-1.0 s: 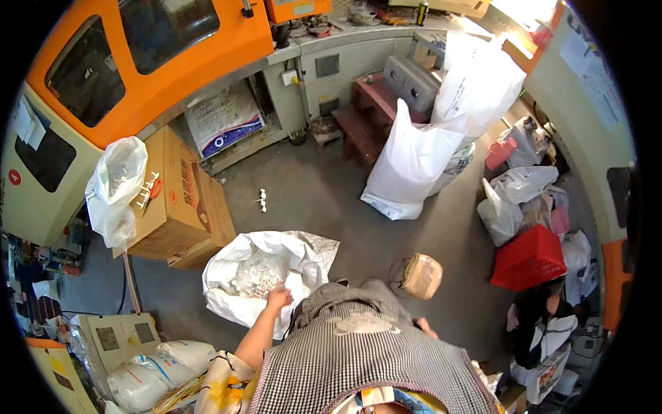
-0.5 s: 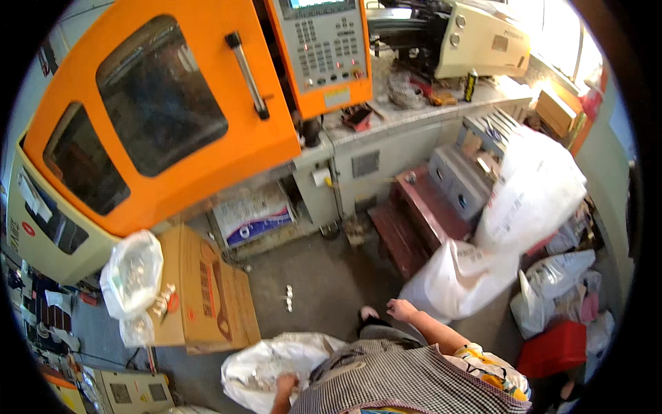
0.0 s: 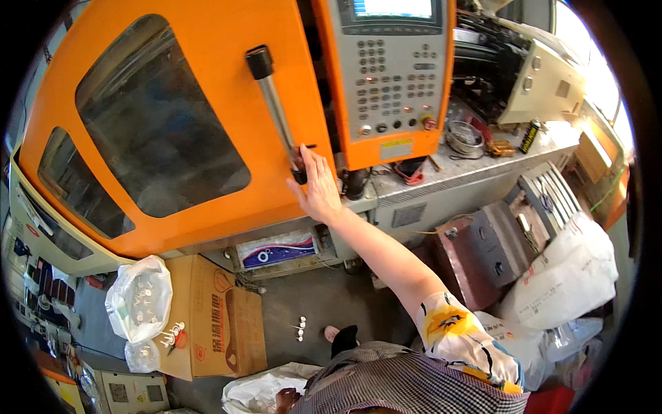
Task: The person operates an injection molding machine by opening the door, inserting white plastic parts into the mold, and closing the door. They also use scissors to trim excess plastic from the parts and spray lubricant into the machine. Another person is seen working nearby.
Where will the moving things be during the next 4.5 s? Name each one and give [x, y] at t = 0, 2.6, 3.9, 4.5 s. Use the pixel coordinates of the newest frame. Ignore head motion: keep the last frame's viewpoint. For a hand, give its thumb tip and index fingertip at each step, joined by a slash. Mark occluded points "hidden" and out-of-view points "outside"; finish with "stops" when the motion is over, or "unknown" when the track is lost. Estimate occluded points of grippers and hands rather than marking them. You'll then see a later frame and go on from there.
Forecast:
orange sliding machine door: [184, 129] [197, 184] [141, 198] [112, 168]
white plastic molded parts on a sprue: hidden [172, 302] hidden [173, 269]
left hand: [293, 388]/[294, 390] [188, 317]/[184, 315] [149, 220]/[139, 219] [152, 221]/[147, 225]
right hand: [295, 181]/[308, 148] [214, 193]/[208, 173] [284, 188]/[281, 181] [291, 183]/[288, 180]

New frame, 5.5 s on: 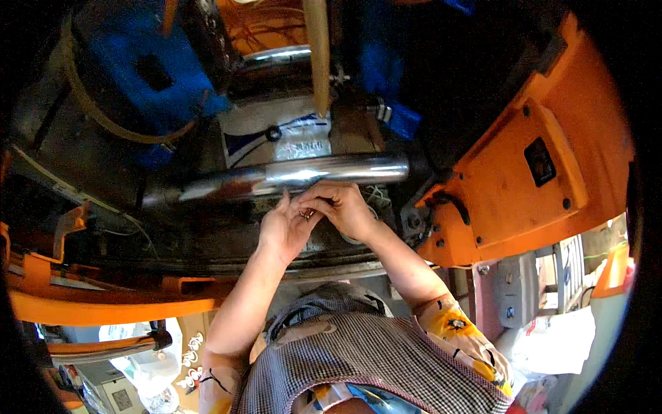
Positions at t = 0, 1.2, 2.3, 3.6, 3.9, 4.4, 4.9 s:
handful of small metal inserts: [307, 213] [246, 220] [235, 204] [236, 224] [236, 216] [235, 202] hidden
left hand: [285, 193]/[306, 193] [236, 196]/[249, 194] [220, 186]/[231, 186] [220, 213]/[235, 203] [221, 215]/[226, 201] [215, 197]/[230, 184] [210, 201]/[221, 186]
right hand: [309, 206]/[304, 201] [232, 59]/[234, 62] [228, 186]/[227, 178] [226, 44]/[229, 46] [223, 55]/[221, 48] [237, 206]/[228, 196] [232, 214]/[229, 203]

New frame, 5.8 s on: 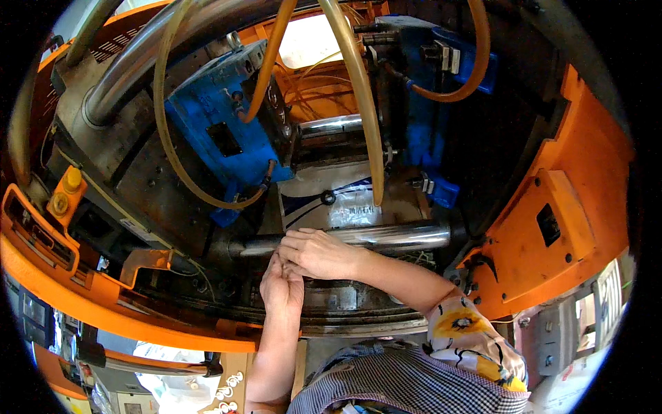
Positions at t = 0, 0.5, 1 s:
left hand: [270, 258]/[280, 245] [283, 268]/[297, 256] [281, 276]/[294, 265]
right hand: [290, 268]/[289, 256] [284, 100]/[286, 96] [277, 94]/[281, 88]

